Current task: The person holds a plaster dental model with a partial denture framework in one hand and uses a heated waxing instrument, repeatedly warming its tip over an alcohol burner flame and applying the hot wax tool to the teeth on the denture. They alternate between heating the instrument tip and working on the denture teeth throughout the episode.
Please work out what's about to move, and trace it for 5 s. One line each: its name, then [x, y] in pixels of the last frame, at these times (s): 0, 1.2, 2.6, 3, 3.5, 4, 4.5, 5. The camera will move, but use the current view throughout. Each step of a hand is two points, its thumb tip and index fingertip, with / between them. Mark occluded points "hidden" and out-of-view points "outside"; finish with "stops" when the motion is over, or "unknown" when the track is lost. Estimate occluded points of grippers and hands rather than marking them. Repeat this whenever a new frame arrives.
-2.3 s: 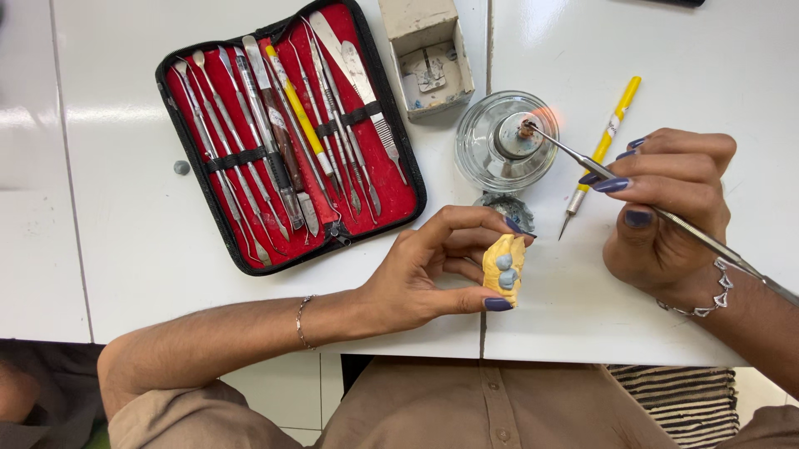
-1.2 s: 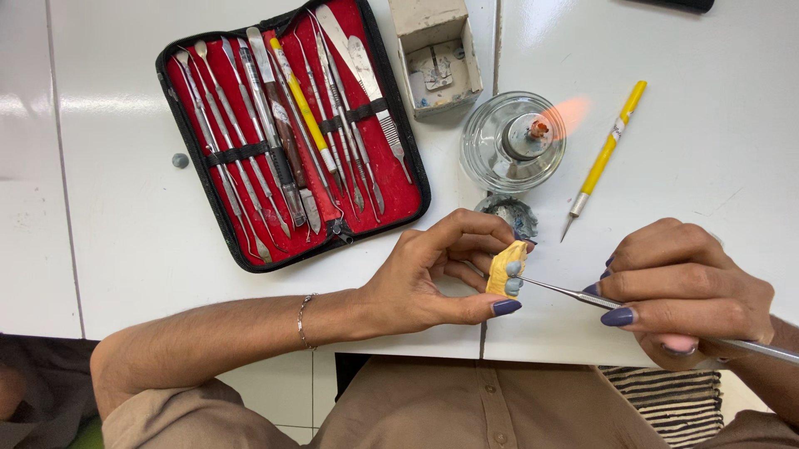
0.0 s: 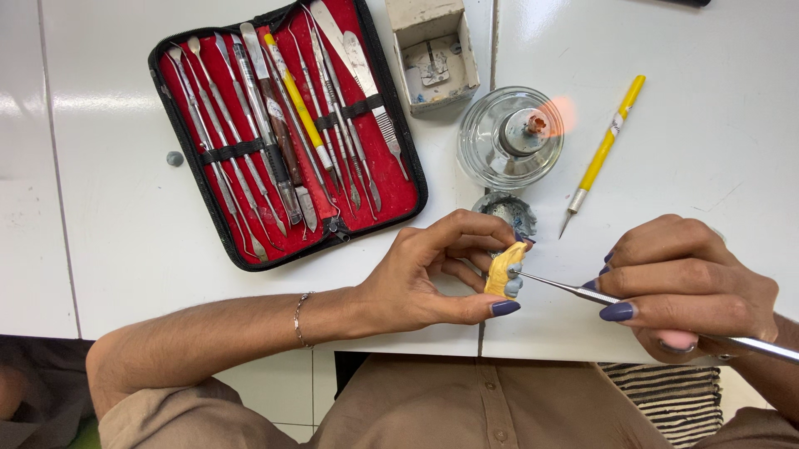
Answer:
yellow plaster dental model with blue wax teeth: [504, 271] [502, 271] [501, 270] [502, 271] [501, 282] stops
double-ended steel waxing instrument: [662, 317] [661, 318] [667, 278] [667, 271] [666, 268] [654, 293] [655, 287] [657, 279]
left hand: [498, 307]/[508, 234] [496, 307]/[505, 234] [493, 306]/[502, 235] [492, 306]/[501, 235] [475, 293]/[511, 234] [463, 283]/[516, 233] stops
right hand: [648, 339]/[632, 303] [628, 319]/[637, 305] [673, 273]/[646, 264] [673, 265]/[644, 256] [680, 263]/[651, 253] [653, 286]/[628, 279] [652, 270]/[627, 268] [667, 269]/[635, 259]

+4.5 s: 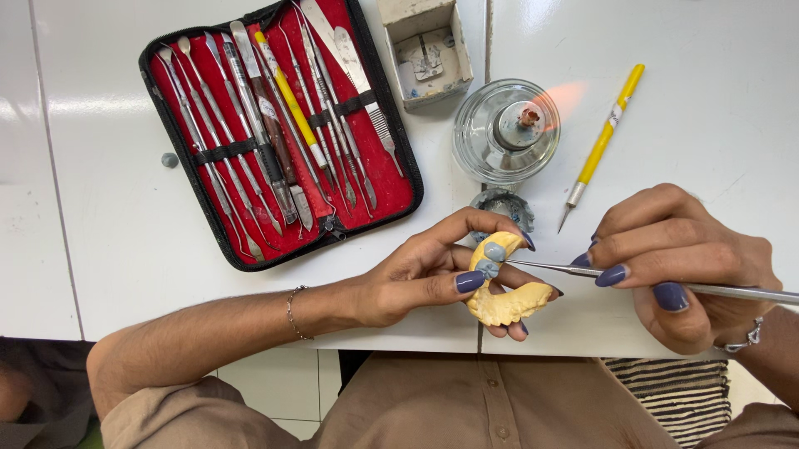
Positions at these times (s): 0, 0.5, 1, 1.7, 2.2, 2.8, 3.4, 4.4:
double-ended steel waxing instrument: [657, 281] [659, 272] [661, 265] [667, 268] [668, 273] [668, 278] [666, 285] [669, 274]
left hand: [464, 282]/[515, 229] [462, 281]/[516, 233] [458, 284]/[513, 237] [473, 294]/[520, 238] stops
right hand: [654, 263]/[628, 262] [668, 262]/[637, 252] [675, 255]/[639, 248] [690, 266]/[651, 246] [686, 277]/[646, 257] [684, 267]/[646, 260] [695, 277]/[654, 268] [690, 273]/[657, 256]

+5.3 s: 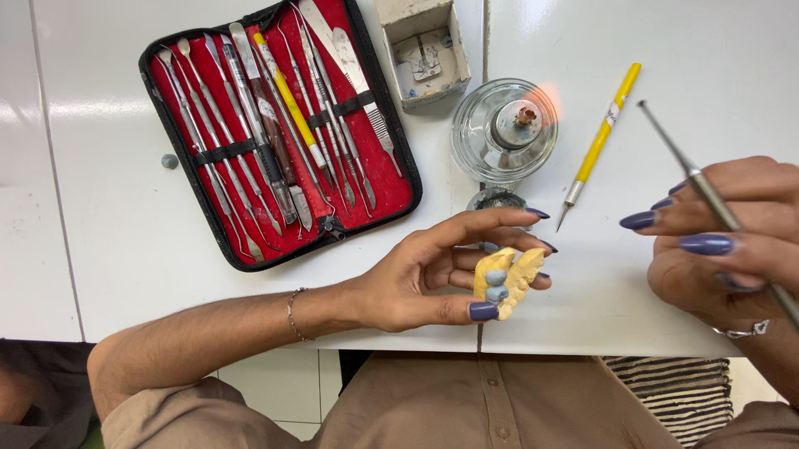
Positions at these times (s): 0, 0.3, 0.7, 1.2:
double-ended steel waxing instrument: [727, 222] [639, 201] [601, 155] [588, 165]
left hand: [484, 314]/[522, 217] [485, 333]/[514, 241] [487, 320]/[496, 231] [496, 323]/[508, 254]
right hand: [717, 295]/[709, 256] [612, 209]/[603, 186] [611, 181]/[592, 151] [599, 188]/[585, 164]

